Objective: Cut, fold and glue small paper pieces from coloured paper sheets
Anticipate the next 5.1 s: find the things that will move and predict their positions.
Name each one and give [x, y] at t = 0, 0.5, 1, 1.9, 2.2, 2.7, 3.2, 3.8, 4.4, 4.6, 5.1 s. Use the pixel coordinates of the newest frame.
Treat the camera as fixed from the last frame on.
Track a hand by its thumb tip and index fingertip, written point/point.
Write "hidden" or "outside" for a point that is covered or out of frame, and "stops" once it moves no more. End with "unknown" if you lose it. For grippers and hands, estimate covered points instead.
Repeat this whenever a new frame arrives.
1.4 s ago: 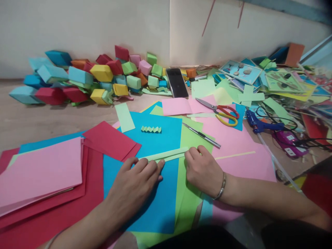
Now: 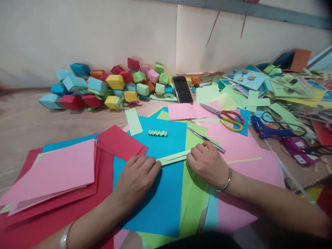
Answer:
light green paper strip: [172, 158] [172, 157] [170, 161] [171, 175] [171, 181] [171, 162] [169, 160] [169, 170] [166, 186] [170, 186] [167, 178]
left hand: [157, 166]/[160, 163] [156, 162]/[158, 163] [159, 163]/[160, 159] [164, 180]/[168, 176] [162, 178]/[163, 182] [152, 166]/[162, 163] [147, 161]/[156, 159] [156, 169]/[164, 167] [165, 175]/[169, 174] [173, 175]/[172, 181] [168, 168]/[169, 167]
right hand: [192, 153]/[194, 161] [185, 149]/[187, 151] [182, 156]/[184, 157] [175, 172]/[177, 173] [174, 176]/[179, 180] [184, 157]/[185, 162] [185, 154]/[190, 158] [180, 174]/[177, 168] [181, 194]/[164, 188] [175, 200]/[167, 195] [175, 189]/[174, 186]

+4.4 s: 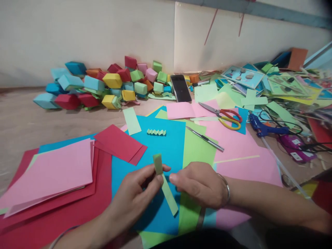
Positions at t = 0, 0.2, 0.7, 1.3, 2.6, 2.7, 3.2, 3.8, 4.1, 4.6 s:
light green paper strip: [165, 185] [169, 185] [166, 177] [170, 179] [166, 159] [161, 152] [155, 146] [165, 157] stops
slim metal craft knife: [205, 139] [205, 139] [205, 139] [205, 139] [205, 139] [196, 133] [184, 148] [181, 156] stops
left hand: [163, 174]/[168, 173] [172, 174]/[171, 180] [167, 167]/[168, 166] [170, 182]/[178, 174] [157, 166]/[158, 162] [157, 161]/[155, 158] [157, 156]/[154, 159] [163, 166]/[160, 166] [159, 166]/[158, 165] [160, 166]/[160, 165]
right hand: [180, 192]/[163, 187] [174, 199]/[166, 194] [174, 188]/[173, 185] [174, 176]/[180, 179] [188, 145]/[187, 142] [198, 134]/[197, 135] [193, 149]/[188, 149] [187, 163]/[182, 163] stops

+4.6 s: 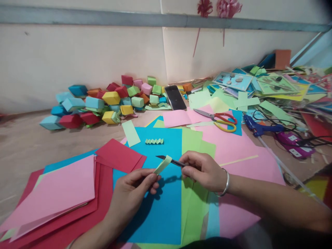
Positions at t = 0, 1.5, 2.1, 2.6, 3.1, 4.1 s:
light green paper strip: [162, 165] [174, 181] [173, 195] [171, 182] [163, 180] [167, 180]
slim metal craft knife: [177, 163] [192, 169] [183, 195] [185, 175] [187, 169] [190, 138]
left hand: [159, 175]/[159, 174] [164, 185]/[169, 188] [172, 197]/[178, 198] [166, 185]/[169, 189] [167, 186]/[166, 178] [169, 185]/[170, 197]
right hand: [183, 171]/[180, 169] [182, 171]/[182, 177] [176, 193]/[178, 200] [176, 183]/[178, 187] [176, 178]/[176, 187] [174, 186]/[166, 174]

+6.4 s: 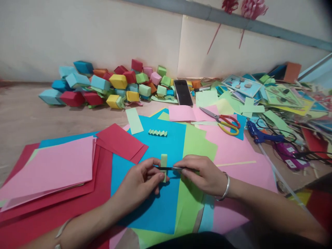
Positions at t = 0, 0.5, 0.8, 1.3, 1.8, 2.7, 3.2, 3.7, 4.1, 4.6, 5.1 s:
light green paper strip: [164, 166] [170, 172] [170, 170] [170, 170] [160, 172] [167, 162] [169, 164] [169, 164] [170, 164] [168, 168] [169, 163]
slim metal craft knife: [176, 169] [180, 171] [178, 172] [178, 173] [185, 168] [175, 168] [173, 170] [173, 171] [174, 169] [178, 165] [175, 164]
left hand: [169, 173]/[164, 168] [168, 177]/[172, 174] [167, 175]/[171, 177] [168, 176]/[171, 177] [169, 174]/[162, 177] [166, 163]/[160, 169] [168, 167]/[164, 170] [169, 168]/[164, 170] [168, 166]/[164, 167] [171, 173]/[170, 165] [171, 171]/[168, 164]
right hand: [181, 169]/[172, 170] [178, 176]/[165, 171] [176, 176]/[166, 171] [176, 177]/[167, 172] [171, 190]/[174, 177] [177, 171]/[168, 159] [172, 174]/[162, 170] [173, 174]/[161, 169] [174, 173]/[163, 167] [181, 170]/[168, 158] [174, 170]/[165, 161]

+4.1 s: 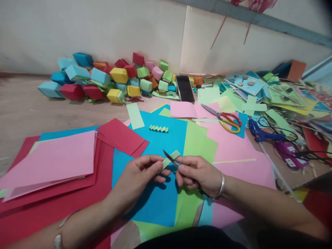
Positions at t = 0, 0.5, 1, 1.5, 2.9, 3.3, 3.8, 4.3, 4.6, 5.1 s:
light green paper strip: [171, 159] [169, 163] [170, 159] [169, 165] [170, 160] [170, 161] [169, 165] [167, 167] [166, 163] [172, 172]
slim metal craft knife: [176, 164] [179, 160] [177, 160] [178, 164] [178, 164] [176, 166] [176, 165] [179, 162] [173, 161] [168, 170]
left hand: [169, 161]/[165, 162] [172, 168]/[171, 160] [172, 166]/[169, 159] [173, 170]/[170, 163] [172, 167]/[167, 167] [174, 167]/[166, 171] [174, 168]/[171, 170] [170, 165]/[171, 167] [172, 166]/[170, 167] [177, 177]/[173, 182]
right hand: [175, 168]/[164, 162] [182, 166]/[169, 154] [176, 166]/[166, 157] [182, 166]/[169, 156] [177, 167]/[167, 164] [174, 170]/[166, 167] [177, 169]/[166, 162] [178, 167]/[167, 154] [180, 166]/[166, 156] [173, 171]/[176, 175]

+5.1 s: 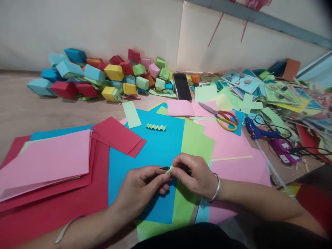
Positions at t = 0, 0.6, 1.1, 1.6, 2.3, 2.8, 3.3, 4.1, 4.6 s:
light green paper strip: [170, 170] [170, 173] [168, 167] [165, 161] [165, 162] [165, 166] [164, 166] [171, 179] [167, 166]
slim metal craft knife: [165, 168] [166, 168] [165, 160] [171, 163] [162, 157] [172, 165] [177, 162] [166, 177] [176, 164]
left hand: [174, 175]/[171, 180] [176, 176]/[172, 180] [175, 172]/[171, 168] [170, 165]/[168, 162] [167, 162]/[167, 161] [166, 164]/[169, 164] [170, 171]/[168, 173] [172, 181]/[172, 183] [169, 170]/[161, 157]
right hand: [170, 169]/[173, 173] [172, 168]/[175, 174] [169, 168]/[171, 164] [169, 166]/[168, 158] [170, 165]/[163, 158] [174, 166]/[164, 160] [175, 167]/[164, 162] [172, 172]/[177, 179] [172, 167]/[167, 160]

